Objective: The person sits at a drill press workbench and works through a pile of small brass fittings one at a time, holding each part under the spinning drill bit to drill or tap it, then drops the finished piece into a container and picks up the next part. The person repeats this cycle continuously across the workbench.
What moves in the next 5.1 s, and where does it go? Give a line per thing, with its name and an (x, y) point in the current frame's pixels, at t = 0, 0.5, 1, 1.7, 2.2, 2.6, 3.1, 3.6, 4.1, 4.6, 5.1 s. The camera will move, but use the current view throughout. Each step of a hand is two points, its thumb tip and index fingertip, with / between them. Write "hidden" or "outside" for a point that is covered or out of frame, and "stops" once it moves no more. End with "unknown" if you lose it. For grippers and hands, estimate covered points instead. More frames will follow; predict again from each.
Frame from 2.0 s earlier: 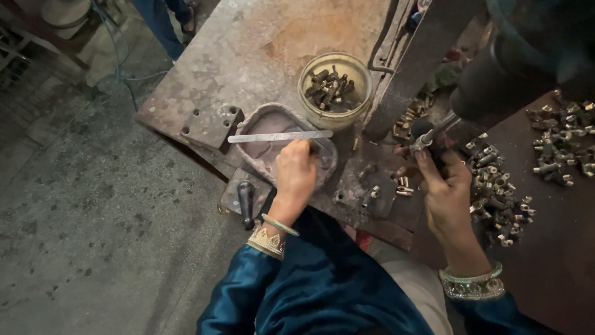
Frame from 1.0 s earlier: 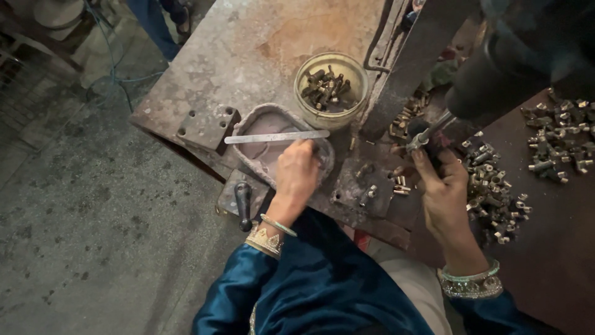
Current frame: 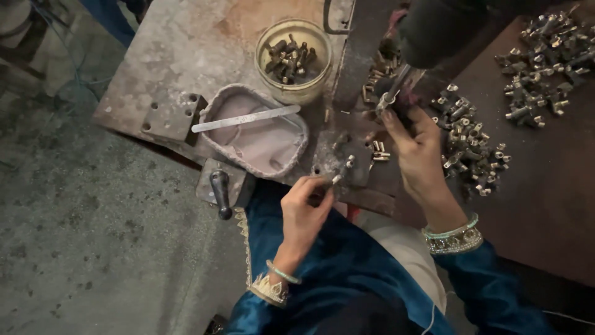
brass valve fitting: (386, 100) (387, 103) (386, 103) (363, 144) hidden hidden hidden hidden hidden hidden hidden
brass valve fitting: (348, 166) (348, 166) (348, 166) (348, 166) (357, 150) (384, 113) (375, 102) (377, 99) (380, 106) (382, 103) (393, 105)
brass valve fitting: hidden hidden hidden hidden hidden hidden hidden (452, 149) (422, 170) (383, 166) (357, 164)
dark fitting holder: (402, 110) (402, 114) (402, 115) (381, 151) (372, 148) (396, 125) (396, 107) (399, 105) (405, 103) (407, 102) (409, 116)
left hand: (331, 190)/(329, 181) (343, 169)/(338, 153) (341, 167)/(334, 146) (341, 141)/(341, 120) (337, 148)/(343, 130) (384, 123)/(384, 101) (435, 169)/(452, 146) (442, 170)/(452, 142) (402, 183)/(419, 163) (368, 166)/(374, 149) (359, 197)/(358, 188)
right hand: (387, 114)/(383, 107) (386, 116)/(380, 106) (386, 116)/(378, 110) (372, 162)/(367, 150) (371, 164)/(371, 148) (385, 130)/(379, 119) (380, 115)/(376, 103) (382, 114)/(378, 100) (394, 117)/(377, 106) (393, 117)/(378, 101) (392, 119)/(384, 112)

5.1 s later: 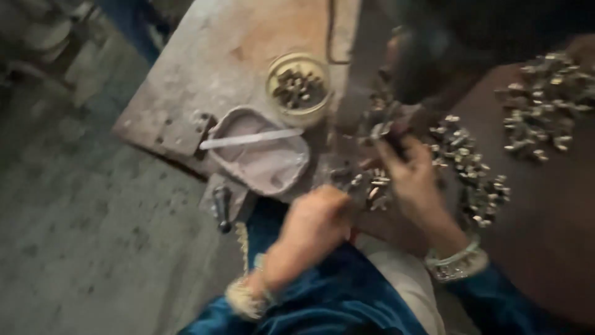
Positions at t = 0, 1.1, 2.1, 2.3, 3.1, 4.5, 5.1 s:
brass valve fitting: (381, 130) (371, 132) (372, 133) (372, 134) (356, 174) hidden hidden
brass valve fitting: (354, 181) (354, 181) (354, 181) (354, 181) hidden (368, 130) (368, 129)
brass valve fitting: hidden hidden hidden hidden hidden (383, 215) (353, 184)
dark fitting holder: (395, 140) (381, 143) (384, 143) (383, 143) (371, 186) (385, 131) (387, 130)
left hand: (346, 213)/(346, 205) (321, 206)/(319, 199) (323, 183)/(322, 167) (325, 191)/(320, 173) (342, 182)/(340, 164) (378, 227)/(378, 209) (341, 212)/(364, 186)
right hand: (379, 142)/(373, 136) (367, 145)/(360, 137) (369, 144)/(361, 138) (370, 145)/(365, 137) (357, 202)/(354, 187) (373, 142)/(362, 133) (376, 142)/(365, 128)

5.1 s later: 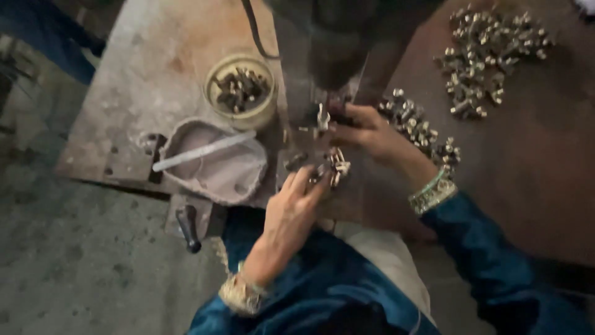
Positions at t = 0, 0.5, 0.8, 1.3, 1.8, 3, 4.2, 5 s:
brass valve fitting: (322, 118) (319, 121) (327, 116) (330, 123) (326, 123) (326, 121) (319, 158) hidden
brass valve fitting: (318, 174) (304, 182) (304, 182) (304, 182) (304, 182) (304, 182) (304, 182) (313, 164)
dark fitting holder: (340, 115) (337, 119) (346, 118) (348, 130) (339, 132) (340, 129) (340, 160) (335, 166)
left hand: (312, 204)/(329, 175) (360, 195)/(363, 189) (359, 184)/(362, 177) (318, 204)/(321, 197) (252, 168)/(250, 163) (285, 181)/(277, 169) (288, 162)/(296, 139) (314, 175)/(303, 154)
right hand: (332, 130)/(319, 117) (329, 132)/(318, 118) (337, 129)/(325, 118) (336, 135)/(332, 124) (324, 136)/(319, 125) (327, 133)/(322, 126) (329, 169)/(325, 155) (328, 176)/(330, 158)

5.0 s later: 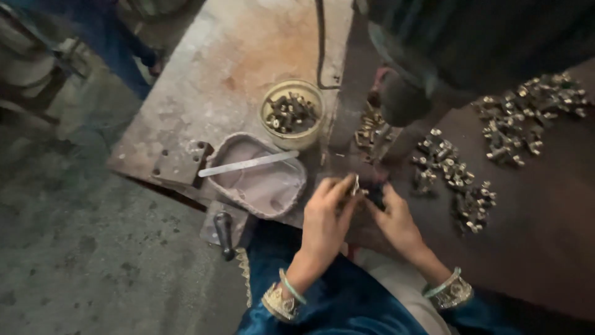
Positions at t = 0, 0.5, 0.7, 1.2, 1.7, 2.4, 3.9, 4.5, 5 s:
brass valve fitting: (356, 187) (378, 153) (380, 152) (362, 150) (365, 143) (375, 144) (382, 156) (377, 151) (379, 152)
brass valve fitting: hidden hidden hidden hidden hidden (394, 230) (347, 204) stops
dark fitting holder: (374, 192) (390, 169) (392, 168) (382, 153) (385, 148) (397, 144) (395, 167) stops
left hand: (362, 199)/(354, 176) (373, 166)/(353, 147) (368, 162)/(353, 142) (424, 180)/(434, 162) (428, 193)/(432, 160) (392, 237)/(393, 222) (289, 182)/(291, 175) (313, 218)/(312, 210) (335, 224)/(331, 215)
right hand: (365, 200)/(369, 183) (378, 168)/(372, 159) (378, 167)/(376, 160) (369, 167)/(387, 153) (367, 160)/(378, 150) (387, 155)/(373, 147) (382, 167)/(376, 161) (379, 164)/(375, 155) (379, 164)/(371, 157)

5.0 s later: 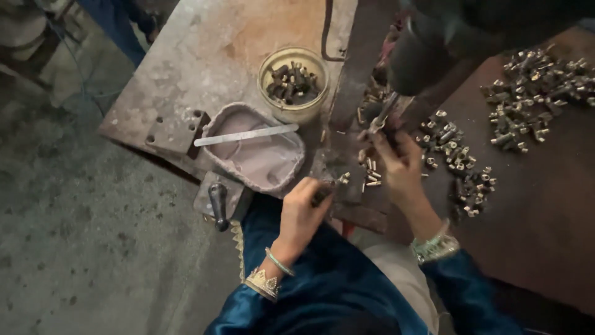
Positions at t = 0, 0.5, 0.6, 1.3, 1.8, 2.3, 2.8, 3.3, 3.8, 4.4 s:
brass valve fitting: (377, 124) (375, 124) (377, 124) (376, 129) (368, 154) hidden hidden hidden hidden hidden
brass valve fitting: (342, 179) (342, 179) (342, 179) (342, 179) (342, 179) (356, 156) (371, 132) (378, 119) stops
brass valve fitting: hidden hidden hidden hidden hidden hidden hidden hidden (391, 212) (379, 173)
dark fitting holder: (390, 135) (389, 135) (390, 136) (390, 140) (383, 160) (365, 175) (382, 145) (392, 129) (393, 122) (395, 120)
left hand: (330, 195)/(326, 186) (347, 188)/(343, 176) (344, 187)/(339, 174) (329, 183)/(323, 163) (326, 156)/(340, 136) (306, 136)/(298, 119) (369, 143)/(364, 126) (402, 211)/(402, 187) (373, 209)/(381, 205) (358, 207)/(375, 191)
right hand: (377, 135)/(370, 128) (376, 135)/(369, 128) (379, 134)/(372, 126) (377, 139)/(367, 131) (373, 165)/(372, 151) (361, 195)/(352, 180) (374, 147)/(368, 137) (376, 133)/(371, 126) (382, 132)/(369, 120) (383, 132)/(371, 120)

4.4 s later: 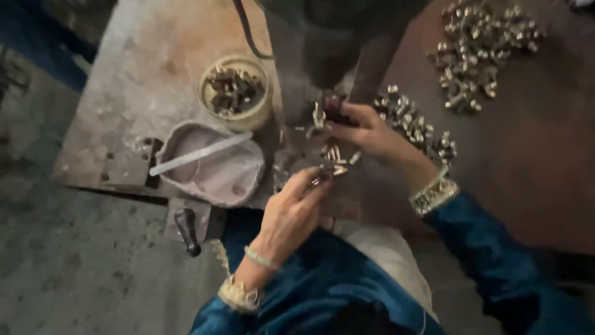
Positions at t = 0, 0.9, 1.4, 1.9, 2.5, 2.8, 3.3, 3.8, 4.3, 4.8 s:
brass valve fitting: (318, 116) (314, 124) (302, 128) (301, 125) (304, 131) (305, 127) (306, 126) (313, 129) (300, 161) hidden
brass valve fitting: (323, 173) (284, 178) (284, 178) (284, 178) (284, 178) (284, 178) (284, 178) (284, 178) (297, 170) (308, 163)
dark fitting holder: (337, 114) (339, 131) (332, 134) (330, 131) (329, 134) (330, 132) (330, 136) (337, 140) (329, 167) (330, 160)
left hand: (319, 208)/(330, 189) (278, 192)/(278, 180) (243, 167)/(243, 160) (283, 210)/(280, 205) (298, 191)/(284, 173) (307, 191)/(302, 170) (292, 181)/(284, 162) (274, 153)/(256, 118) (288, 169)/(280, 149) (302, 175)/(296, 156)
right hand: (326, 128)/(314, 118) (326, 131)/(319, 118) (319, 139)/(311, 134) (316, 134)/(311, 127) (316, 137)/(312, 132) (316, 135)/(310, 132) (316, 137)/(308, 131) (329, 145)/(321, 132) (327, 183)/(317, 168) (327, 173)/(323, 152)

